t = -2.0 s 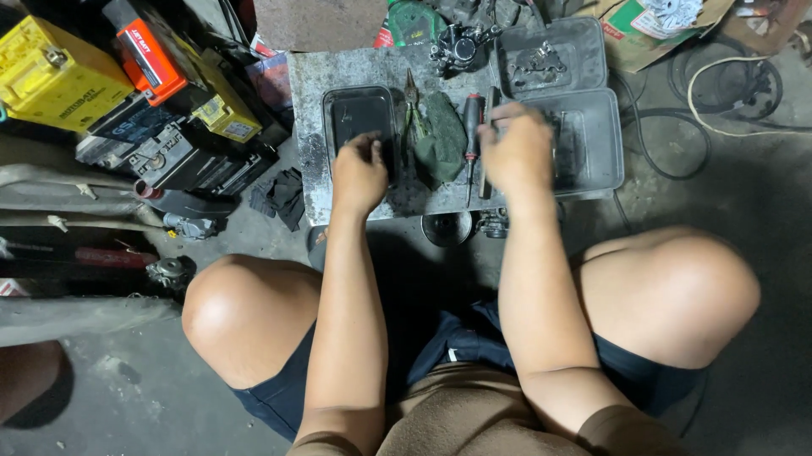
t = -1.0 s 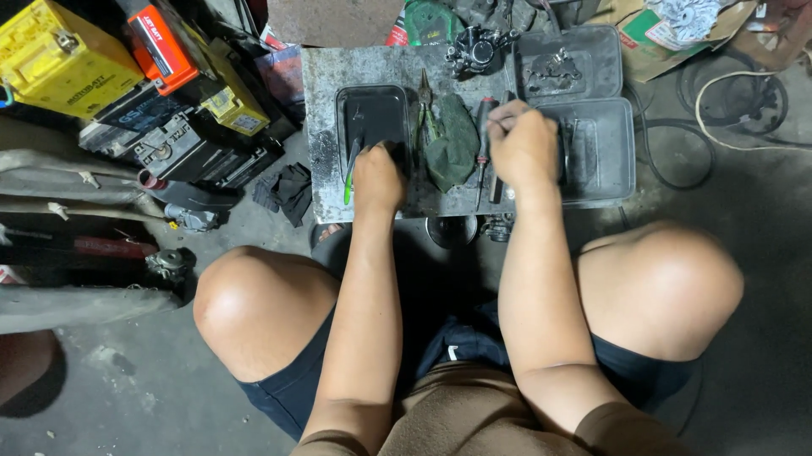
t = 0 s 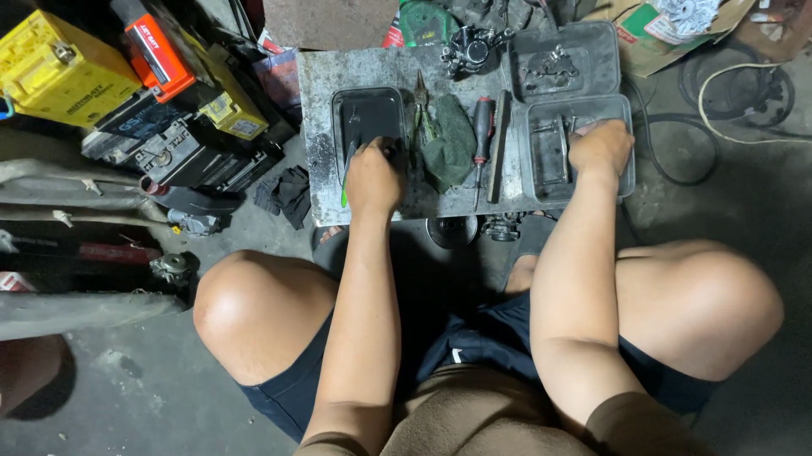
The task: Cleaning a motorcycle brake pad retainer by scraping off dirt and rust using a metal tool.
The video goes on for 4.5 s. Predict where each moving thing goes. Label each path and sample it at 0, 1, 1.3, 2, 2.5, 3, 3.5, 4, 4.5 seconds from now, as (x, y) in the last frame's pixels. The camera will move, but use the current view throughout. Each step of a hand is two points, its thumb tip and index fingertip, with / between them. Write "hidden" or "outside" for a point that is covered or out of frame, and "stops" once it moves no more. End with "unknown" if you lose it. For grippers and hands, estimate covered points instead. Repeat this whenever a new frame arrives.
small metal bolt: (574, 134) hidden hidden hidden hidden (475, 121) (457, 108) (465, 116) (482, 131)
left hand: (386, 153)/(394, 148) (395, 166)/(395, 163) (398, 185)/(399, 176) (408, 185)/(394, 169) (390, 166)/(385, 146) (397, 155)/(388, 148) (391, 159)/(386, 141) (396, 157)/(384, 144) (405, 142)/(399, 134)
right hand: (578, 137)/(581, 135) (584, 140)/(593, 140) (593, 128)/(601, 131) (461, 127)/(453, 122) (428, 145)/(428, 140) (463, 128)/(473, 124) (459, 118)/(452, 95) (459, 126)/(458, 113) (483, 147)/(469, 135)

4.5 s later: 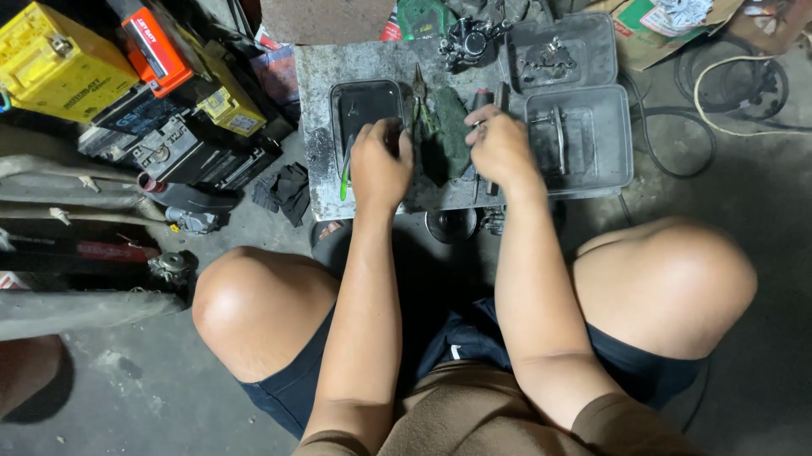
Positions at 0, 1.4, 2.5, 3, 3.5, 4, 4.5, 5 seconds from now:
small metal brake pad retainer clip: hidden hidden hidden hidden hidden hidden (517, 45) (501, 81)
small metal bolt: (481, 124) (584, 133) (554, 50) hidden hidden hidden hidden hidden
dark green rag: (444, 134) (469, 117) (458, 115) (457, 113) (457, 121) (462, 126) (457, 128) (455, 129)
left hand: (405, 135)/(399, 127) (460, 140)/(453, 133) (457, 155)/(453, 139) (470, 163)/(464, 147) (462, 162)/(456, 155) (455, 163)/(458, 132) (445, 168)/(452, 138) (444, 170)/(455, 156)
right hand: (483, 141)/(468, 129) (580, 133)/(586, 128) (552, 62)/(557, 57) (544, 64)/(558, 54) (588, 37)/(583, 40) (579, 2)/outside (541, 56)/(536, 40) (526, 94)/(524, 80)

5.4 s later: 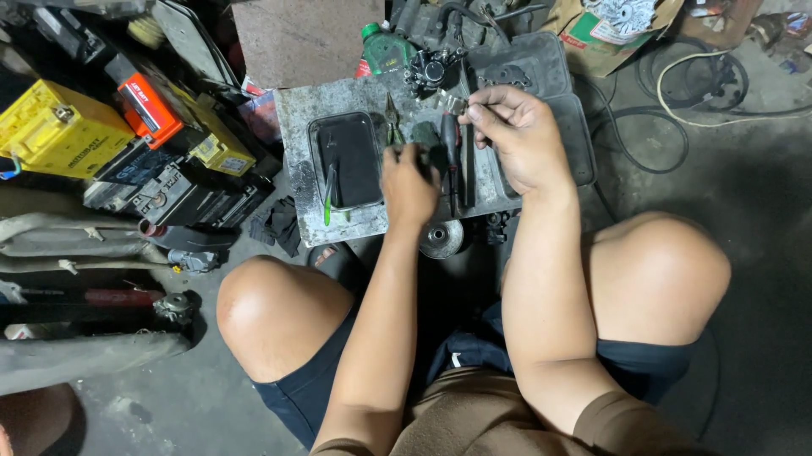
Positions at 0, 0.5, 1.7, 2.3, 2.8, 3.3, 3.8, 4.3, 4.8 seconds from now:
flat dark metal file: (468, 162) (468, 162) (468, 162) (468, 162) (468, 162) (469, 131) (469, 131) (461, 126) (452, 87)
small metal brake pad retainer clip: (453, 104) (419, 118) (433, 105) (419, 123) (416, 131) (386, 121) (394, 119) (396, 129) (409, 138)
dark green rag: (429, 147) (424, 161) (425, 152) (416, 178) stops
left hand: (431, 173)/(423, 150) (391, 128)/(406, 127) (435, 176)/(413, 148) (394, 129)/(405, 132) (414, 147)/(415, 150) (379, 131)/(387, 135) (389, 132)/(394, 138) (395, 133)/(398, 143) (406, 148)/(394, 162)
right hand: (472, 117)/(474, 102) (434, 119)/(439, 108) (449, 112)/(451, 104) (442, 124)/(440, 113) (434, 125)/(428, 108) (471, 168)/(475, 162) (471, 169)/(474, 166) (473, 147)/(487, 149) (449, 127)/(446, 122)

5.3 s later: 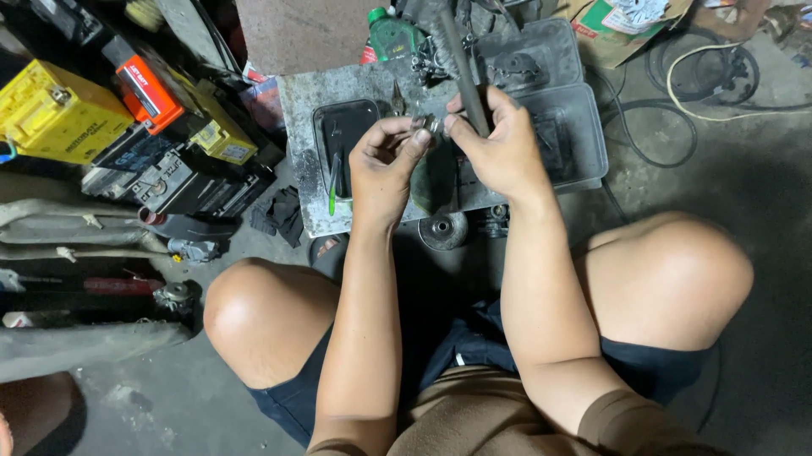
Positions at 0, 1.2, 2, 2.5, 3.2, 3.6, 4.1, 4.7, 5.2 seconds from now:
flat dark metal file: (464, 73) (399, 109) (386, 109) (385, 113) stops
small metal brake pad retainer clip: (430, 124) (384, 114) (371, 114) (375, 121) (373, 119) (369, 115) stops
left hand: (425, 133)/(416, 125) (396, 133)/(376, 100) (373, 129)/(368, 102) (377, 134)/(377, 105) (376, 133)/(372, 113) stops
right hand: (451, 121)/(450, 109) (420, 147)/(407, 90) (415, 150)/(401, 85) (417, 151)/(401, 92) (410, 152)/(394, 89) (412, 152)/(398, 86) (407, 157)/(393, 92) (408, 160)/(394, 98) (406, 154)/(398, 95)

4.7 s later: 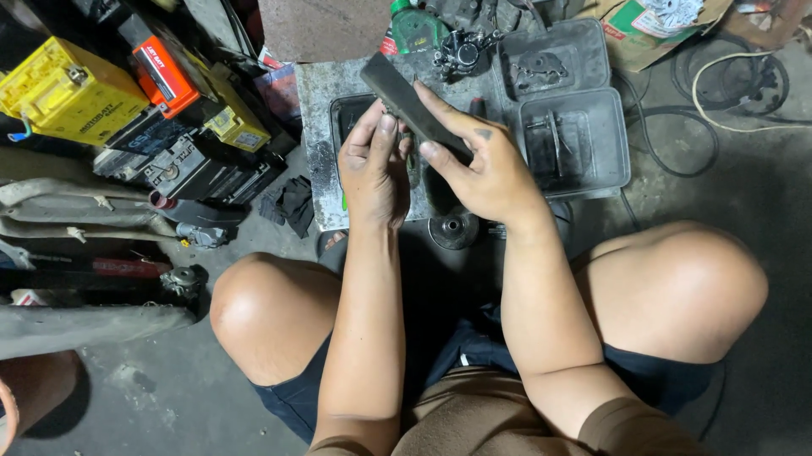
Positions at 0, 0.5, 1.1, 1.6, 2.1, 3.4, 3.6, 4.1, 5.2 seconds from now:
flat dark metal file: (416, 109) (419, 106) (404, 107) (398, 113) (401, 118) (400, 116) (396, 115) (396, 114) (426, 90)
left hand: (389, 125)/(390, 100) (390, 126)/(388, 102) (385, 126)/(385, 102) (378, 128)/(385, 103) (374, 130)/(384, 103) (380, 133)/(382, 105) (383, 132)/(383, 106) (381, 131)/(379, 105) (366, 156)/(384, 111)
right hand: (428, 157)/(419, 92) (427, 150)/(423, 89) (419, 147)/(409, 85) (414, 156)/(402, 91) (418, 159)/(405, 99) (413, 158)/(401, 96) (413, 153)/(398, 89) (413, 159)/(397, 93) (427, 137)/(443, 64)

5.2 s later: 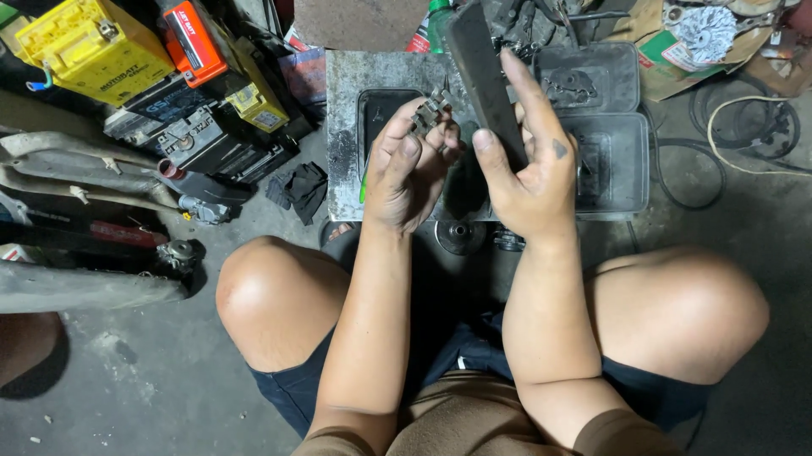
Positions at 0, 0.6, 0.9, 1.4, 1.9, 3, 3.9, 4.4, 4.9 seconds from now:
flat dark metal file: (486, 86) (449, 105) (444, 102) (519, 71) (560, 62) (588, 29) (514, 26) (464, 81) (484, 69)
small metal brake pad retainer clip: (429, 111) (424, 109) (423, 106) (451, 108) (491, 119) (492, 88) (445, 85) (429, 85) (433, 94)
left hand: (411, 146)/(433, 103) (425, 123)/(431, 95) (423, 122)/(428, 91) (438, 128)/(453, 100) (468, 130)/(489, 113) (470, 111)/(459, 76) (429, 91)/(438, 78) (419, 94)/(427, 88) (425, 96)/(431, 92)
right hand: (478, 134)/(508, 62) (458, 150)/(456, 88) (455, 144)/(454, 78) (493, 125)/(496, 86) (521, 111)/(522, 120) (523, 98)/(532, 69) (528, 80)/(498, 60) (462, 108)/(476, 76) (481, 101)/(496, 69)

